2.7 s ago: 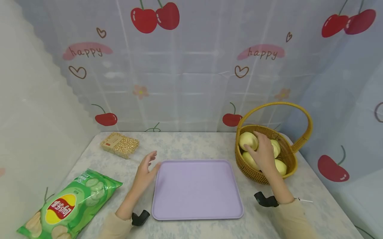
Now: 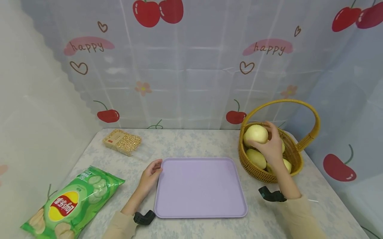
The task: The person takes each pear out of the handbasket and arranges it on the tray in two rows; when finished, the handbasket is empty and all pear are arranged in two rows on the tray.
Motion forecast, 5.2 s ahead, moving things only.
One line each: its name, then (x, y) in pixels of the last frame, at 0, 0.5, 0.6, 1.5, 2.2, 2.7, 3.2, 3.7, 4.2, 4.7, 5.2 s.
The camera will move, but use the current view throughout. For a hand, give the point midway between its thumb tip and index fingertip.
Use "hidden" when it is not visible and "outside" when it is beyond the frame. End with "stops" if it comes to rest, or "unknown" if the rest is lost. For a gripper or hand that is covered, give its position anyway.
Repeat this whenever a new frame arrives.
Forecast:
pale yellow pear: (256, 136) (227, 148) (219, 151) (184, 166) (182, 166) (179, 166) (178, 165) (178, 166) stops
right hand: (258, 131) (228, 145) (220, 148) (184, 163) (181, 164) (178, 164) (176, 164) (176, 164) (176, 164) (194, 150) (249, 133)

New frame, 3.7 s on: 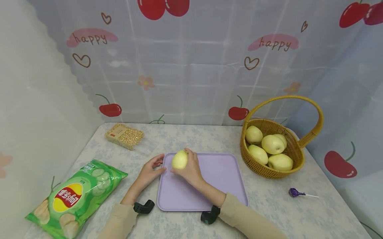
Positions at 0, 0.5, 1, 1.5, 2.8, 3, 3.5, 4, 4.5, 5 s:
pale yellow pear: (273, 144) (273, 144) (273, 144) (273, 144) (273, 144) (273, 144) (273, 144) (273, 144) (274, 140) (262, 136)
right hand: (179, 159) (179, 159) (196, 146) (252, 130) (281, 130) (281, 131) (278, 134) (275, 139) (277, 134) (264, 132)

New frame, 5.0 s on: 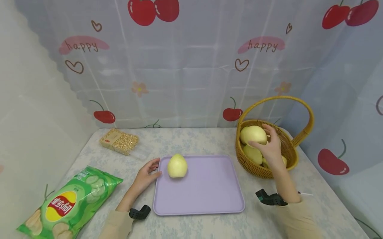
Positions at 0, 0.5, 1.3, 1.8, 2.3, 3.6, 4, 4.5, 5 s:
pale yellow pear: (255, 137) (233, 144) (205, 165) (199, 165) stops
right hand: (257, 132) (235, 141) (206, 162) (199, 163) (201, 162) (199, 161) (200, 160) (220, 145) (259, 138)

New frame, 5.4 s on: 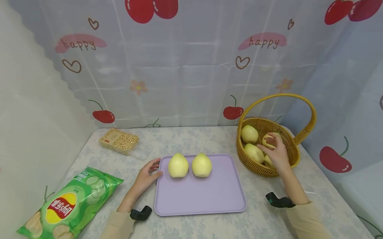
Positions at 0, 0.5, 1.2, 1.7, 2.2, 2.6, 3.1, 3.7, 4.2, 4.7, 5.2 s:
pale yellow pear: (254, 153) (254, 153) (254, 153) (254, 152) (256, 149) (258, 144) (255, 142) (234, 152) (226, 160) (225, 163) (225, 163)
right hand: (265, 138) (263, 140) (257, 145) (257, 148) (260, 143) (263, 139) (259, 137) (238, 147) (229, 155) (227, 158) (226, 158)

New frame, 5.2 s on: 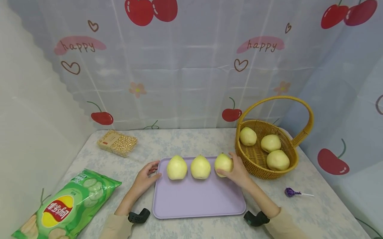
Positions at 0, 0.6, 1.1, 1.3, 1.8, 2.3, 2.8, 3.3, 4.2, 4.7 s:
pale yellow pear: (278, 160) (278, 160) (278, 160) (278, 160) (278, 160) (278, 160) (278, 160) (278, 160) (271, 160) (270, 156)
right hand: (225, 160) (226, 160) (226, 159) (226, 158) (255, 138) (282, 135) (286, 139) (279, 147) (269, 152) (270, 147)

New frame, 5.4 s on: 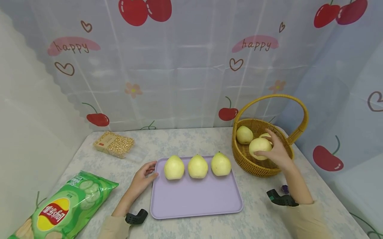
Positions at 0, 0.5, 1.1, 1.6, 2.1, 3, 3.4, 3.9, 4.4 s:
pale yellow pear: (260, 149) (231, 156) (183, 188) (174, 200) (171, 201) stops
right hand: (262, 140) (230, 150) (181, 184) (170, 197) (168, 199) (167, 199) (168, 195) (173, 184) (216, 144)

